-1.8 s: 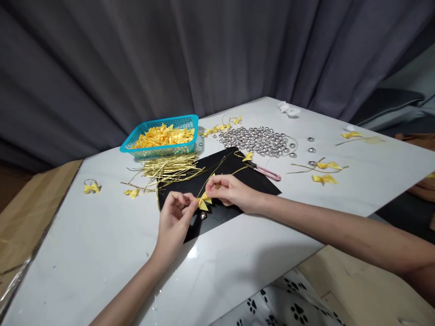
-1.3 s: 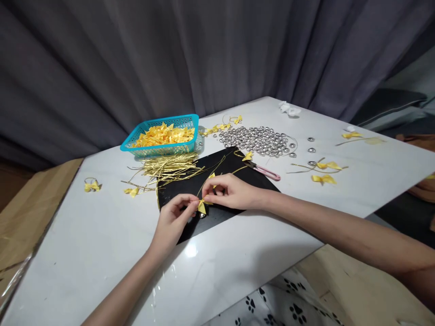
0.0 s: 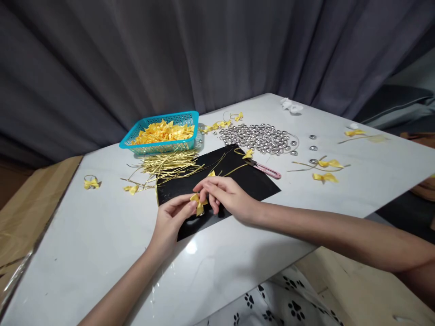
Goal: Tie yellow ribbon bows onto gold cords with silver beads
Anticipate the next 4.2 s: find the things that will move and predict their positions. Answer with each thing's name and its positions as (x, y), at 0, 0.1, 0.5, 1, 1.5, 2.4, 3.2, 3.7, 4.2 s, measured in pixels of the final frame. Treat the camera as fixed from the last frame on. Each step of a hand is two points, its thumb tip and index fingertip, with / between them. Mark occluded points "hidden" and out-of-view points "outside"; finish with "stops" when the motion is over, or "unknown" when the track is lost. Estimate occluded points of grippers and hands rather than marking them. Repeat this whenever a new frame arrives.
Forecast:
yellow ribbon bow: (198, 203) (200, 201) (193, 201) (194, 204) (199, 209) (201, 214) (203, 215) (204, 212) (200, 201)
left hand: (198, 200)/(198, 197) (197, 199)/(196, 195) (193, 197)/(186, 186) (192, 197)/(187, 194) (194, 207)/(197, 203) (194, 210)/(194, 214) (195, 211)/(194, 218) (195, 210)/(194, 218) (191, 204)/(191, 209)
right hand: (200, 186)/(196, 192) (200, 192)/(197, 190) (197, 200)/(200, 200) (198, 202)/(201, 202) (205, 202)/(206, 206) (204, 208)/(207, 209) (206, 210)/(210, 211) (208, 206)/(212, 210) (193, 205)/(216, 212)

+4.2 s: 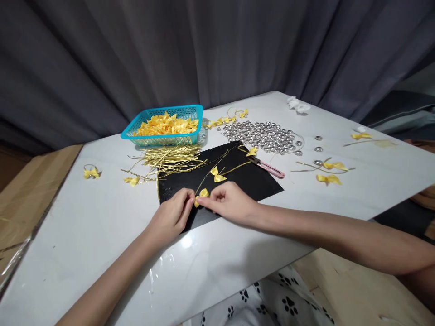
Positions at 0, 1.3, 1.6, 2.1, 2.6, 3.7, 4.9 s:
right hand: (195, 200)/(218, 208) (203, 200)/(204, 200) (206, 196)/(208, 200) (191, 201)/(199, 206) (204, 191)/(198, 185) (201, 192)/(206, 198) (201, 186)/(201, 193)

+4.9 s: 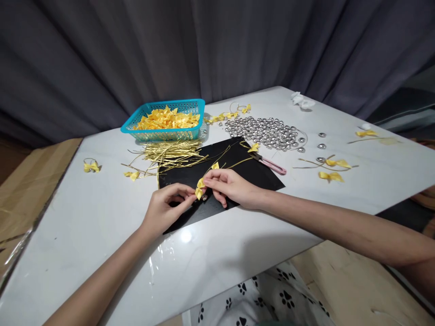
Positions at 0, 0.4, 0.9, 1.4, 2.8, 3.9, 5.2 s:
left hand: (197, 196)/(195, 195) (197, 195)/(195, 194) (193, 193)/(194, 191) (192, 193)/(192, 195) (194, 191)/(191, 195) (194, 191)/(183, 186) (191, 192)/(190, 194)
right hand: (202, 181)/(202, 188) (202, 181)/(203, 188) (202, 178)/(203, 186) (191, 197)/(202, 203) (195, 190)/(201, 191) (199, 194)/(204, 199) (201, 192)/(202, 194)

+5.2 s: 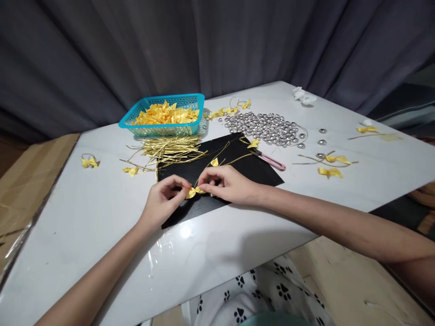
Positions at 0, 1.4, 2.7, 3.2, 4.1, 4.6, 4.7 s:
yellow ribbon bow: (194, 191) (196, 185) (199, 185) (196, 181) (193, 187) stops
left hand: (190, 187)/(189, 189) (193, 187)/(193, 182) (192, 182)/(190, 186) (191, 183)/(185, 184) (196, 194)/(192, 192) (196, 183)/(193, 188) (194, 183)/(192, 187)
right hand: (200, 188)/(200, 189) (201, 177)/(200, 174) (207, 184)/(204, 182) (204, 176)/(209, 174) (195, 188)/(200, 188) (196, 196)/(202, 197) (195, 195)/(201, 198)

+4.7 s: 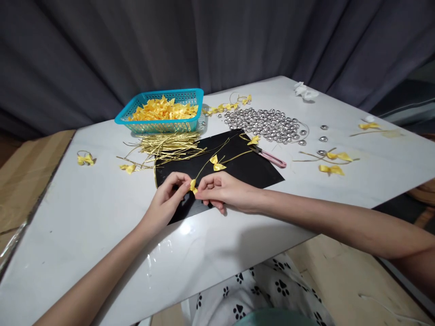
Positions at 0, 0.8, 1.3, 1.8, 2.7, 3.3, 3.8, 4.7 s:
yellow ribbon bow: (193, 187) (193, 181) (195, 183) (203, 184) (195, 186) (196, 184) (197, 186) (194, 180)
left hand: (192, 180)/(191, 185) (185, 178)/(186, 180) (194, 182)/(192, 188) (201, 186)/(195, 193) (193, 183)/(193, 182) (191, 186)/(192, 183) (189, 190)/(189, 191) (192, 185)/(190, 188)
right hand: (194, 194)/(200, 196) (197, 183)/(200, 184) (195, 179)/(198, 180) (198, 177)/(201, 181) (198, 186)/(200, 184) (202, 180)/(203, 183) (203, 181)/(206, 186) (197, 184)/(197, 181)

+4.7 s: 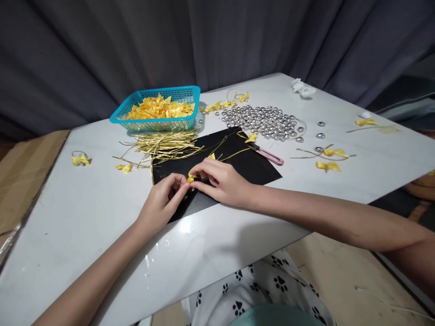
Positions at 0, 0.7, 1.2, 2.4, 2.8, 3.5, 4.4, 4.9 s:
yellow ribbon bow: (191, 178) (192, 180) (192, 180) (195, 188) (195, 186) (197, 183) (190, 183) (189, 179)
left hand: (189, 184)/(187, 187) (188, 188)/(188, 190) (190, 189)/(188, 190) (193, 189)/(185, 180) (194, 183)/(188, 192) (195, 186)/(193, 193) (188, 178)/(176, 175) (184, 180)/(180, 168)

